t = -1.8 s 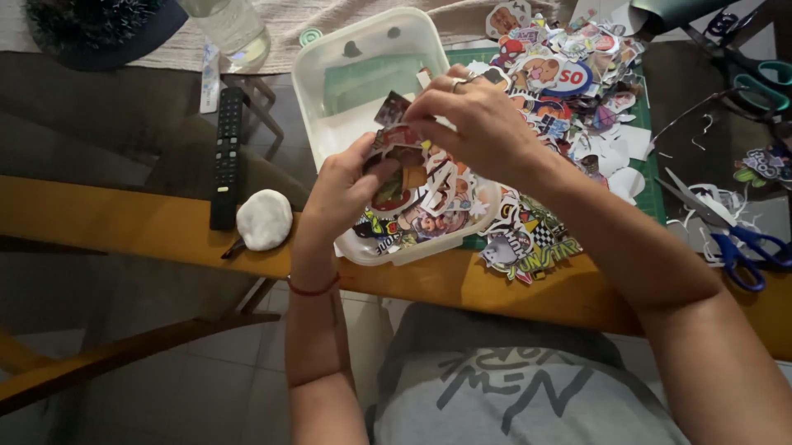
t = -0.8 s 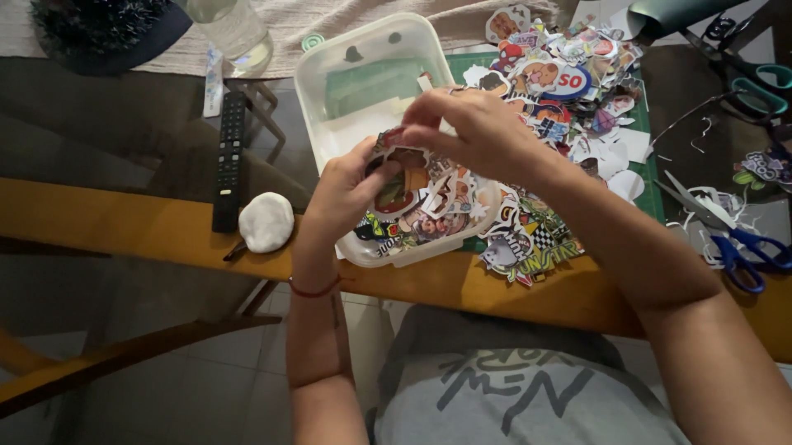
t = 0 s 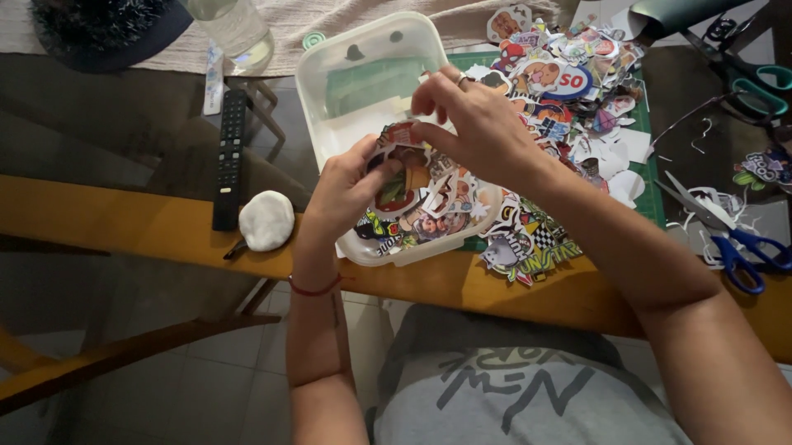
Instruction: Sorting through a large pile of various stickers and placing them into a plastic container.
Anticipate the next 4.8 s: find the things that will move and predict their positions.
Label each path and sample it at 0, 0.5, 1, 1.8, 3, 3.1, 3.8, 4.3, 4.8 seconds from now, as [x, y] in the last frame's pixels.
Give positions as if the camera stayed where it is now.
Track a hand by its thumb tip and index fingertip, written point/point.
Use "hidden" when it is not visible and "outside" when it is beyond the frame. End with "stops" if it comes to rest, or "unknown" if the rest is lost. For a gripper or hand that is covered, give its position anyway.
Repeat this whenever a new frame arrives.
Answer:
red rectangular sticker: [402, 133] [405, 134] [436, 96] [454, 162] stops
brown sticker with white border: hidden hidden hidden hidden [404, 129] [406, 133] [421, 106] [444, 147] [442, 153]
right hand: [414, 130]/[423, 111] [405, 139]/[420, 121] [441, 84]/[446, 65] [440, 128]/[432, 132] [415, 132]/[420, 125] [420, 136]/[426, 125] [434, 108]/[430, 120] [445, 148]/[455, 146] [445, 94]/[427, 100]

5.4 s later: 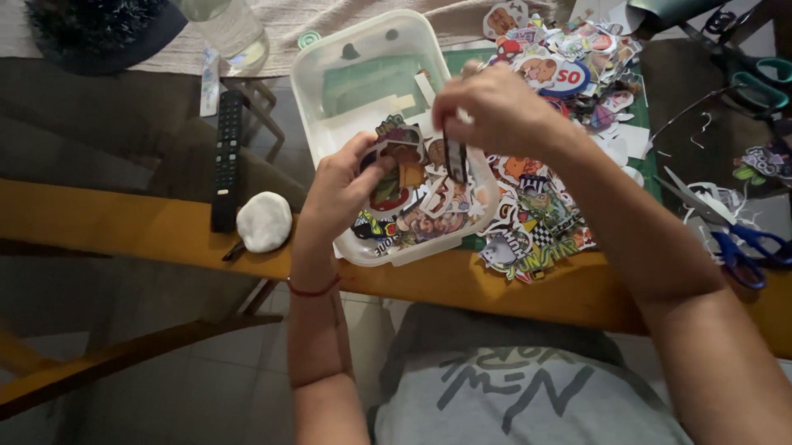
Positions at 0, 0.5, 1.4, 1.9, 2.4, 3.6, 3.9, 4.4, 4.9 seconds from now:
long black sticker with white letters: [455, 156] [459, 177] stops
Red Bull logo sticker: hidden hidden hidden hidden [403, 118] [435, 171] stops
purple and green sticker: hidden [398, 130] [405, 136] [406, 137] hidden [388, 120] [393, 124] [403, 133] [433, 113]
right hand: [441, 121]/[438, 129] [418, 127]/[421, 126] [430, 127]/[422, 133] [432, 132]/[421, 137] [422, 128]/[419, 114] [441, 149]/[436, 154] [431, 148]/[433, 137] [407, 128]/[400, 121] [433, 93]/[432, 103]

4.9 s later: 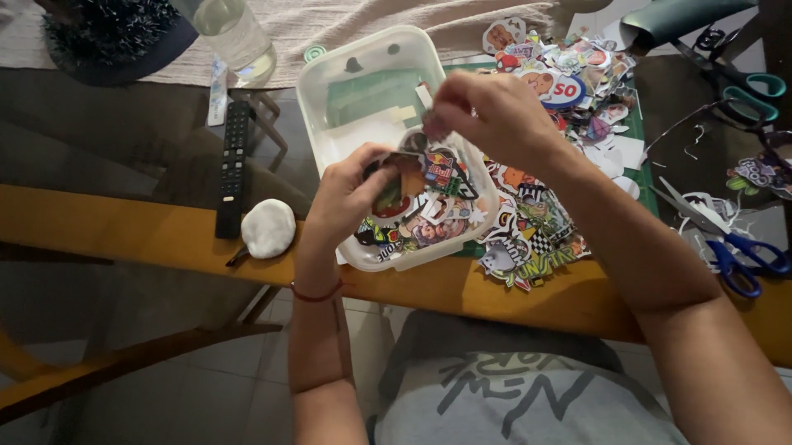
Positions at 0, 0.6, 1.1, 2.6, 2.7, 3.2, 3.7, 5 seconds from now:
purple and green sticker: [434, 124] [441, 160] [441, 160] hidden hidden hidden hidden hidden
small dark sticker with white border: [415, 142] [417, 146] [441, 126] [445, 154] [445, 154] hidden hidden hidden
round blue sticker: hidden hidden hidden [435, 115] [439, 131] [440, 163] [440, 163] hidden
brown patterned sticker: hidden hidden hidden hidden hidden [410, 159] [415, 151] [457, 188]
right hand: [435, 105]/[434, 115] [418, 130]/[415, 130] [440, 106]/[437, 107] [449, 103]/[447, 98] [442, 116]/[439, 115] [419, 134]/[423, 139] [424, 142]/[420, 140] [452, 167]/[451, 169]

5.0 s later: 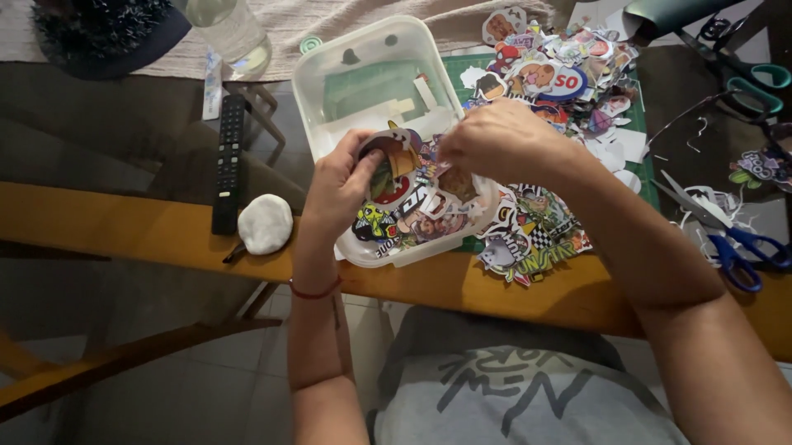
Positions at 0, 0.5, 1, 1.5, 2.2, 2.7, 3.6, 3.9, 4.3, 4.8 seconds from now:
blue and yellow sticker: [403, 136] [420, 128] [432, 158] hidden hidden hidden hidden hidden hidden hidden
round purple and yellow sticker: hidden hidden hidden hidden hidden [422, 144] [440, 158] [440, 158] [440, 158] hidden
round black and white sticker: hidden hidden hidden hidden [385, 144] [384, 145] [388, 149] [393, 136] [423, 107] [435, 170]
right hand: [451, 162]/[450, 164] [431, 120]/[433, 119] [424, 131]/[422, 136] [413, 162]/[409, 158] [410, 156]/[412, 151] [416, 141]/[413, 140] [411, 134]/[414, 132] [421, 118]/[425, 116] [447, 85]/[459, 87] [439, 120]/[434, 106]

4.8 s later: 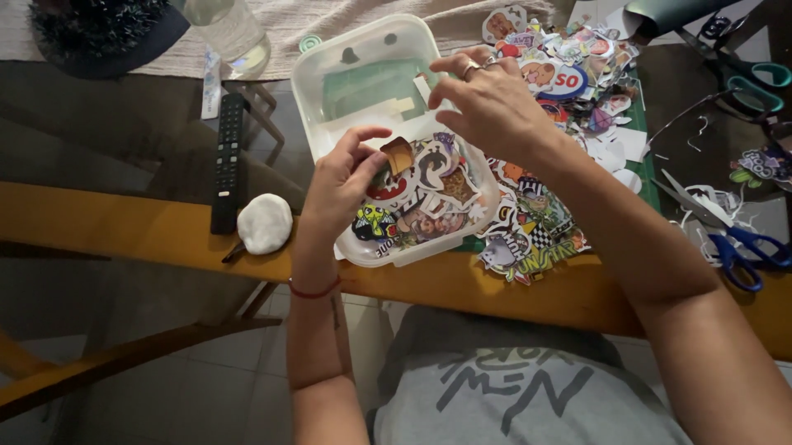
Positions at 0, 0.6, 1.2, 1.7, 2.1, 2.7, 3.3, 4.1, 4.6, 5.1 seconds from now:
dark green plant sticker: hidden hidden [395, 151] [429, 120] [436, 174] [436, 174] hidden hidden hidden hidden
green and brown cactus sticker: hidden hidden hidden [400, 146] [403, 147] [421, 129] [437, 174] [437, 174] hidden hidden
orange cartoon animal sticker: hidden hidden hidden hidden hidden hidden hidden [420, 144] [453, 200] [453, 200]
left hand: [382, 155]/[390, 137] [395, 167]/[399, 137] [401, 169]/[400, 141] [398, 166]/[400, 152] [402, 167]/[404, 152] [398, 168]/[405, 150] [386, 159]/[391, 133] stops
right hand: [439, 119]/[434, 105] [408, 143]/[418, 141] [415, 144]/[414, 141] [434, 99]/[438, 105] [434, 130]/[428, 129] [437, 98]/[433, 105] [409, 154]/[414, 154] [426, 124]/[431, 121] [429, 147]/[440, 157] [429, 140]/[433, 151]

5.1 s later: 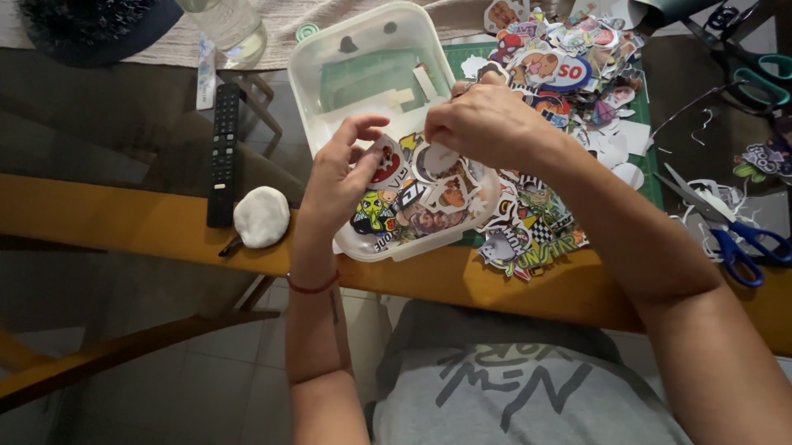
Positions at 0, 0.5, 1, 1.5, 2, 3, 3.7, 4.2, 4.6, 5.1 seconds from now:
small bunch of stickers: [384, 162] [384, 163] [375, 154] [388, 163] [406, 175] stops
large pile of assorted stickers: [563, 130] [563, 130] [563, 130] [563, 130] [563, 130] [563, 130] [550, 153] [550, 148] [550, 142] [553, 131]
white LOVE sticker: [438, 158] [441, 143] [427, 136] [450, 146] stops
left hand: [382, 150]/[388, 126] [384, 150]/[387, 127] [370, 144]/[370, 107] [370, 162]/[386, 139] [381, 147]/[395, 121] [393, 160]/[406, 131] [380, 167]/[395, 134] stops
right hand: [430, 131]/[434, 143] [431, 110]/[420, 109] [435, 129]/[448, 144] [455, 101]/[452, 97] [578, 39]/[589, 23] [548, 190]/[527, 130] [527, 260]/[482, 247] [529, 252]/[494, 217] [516, 255]/[499, 191] [503, 208]/[498, 140]

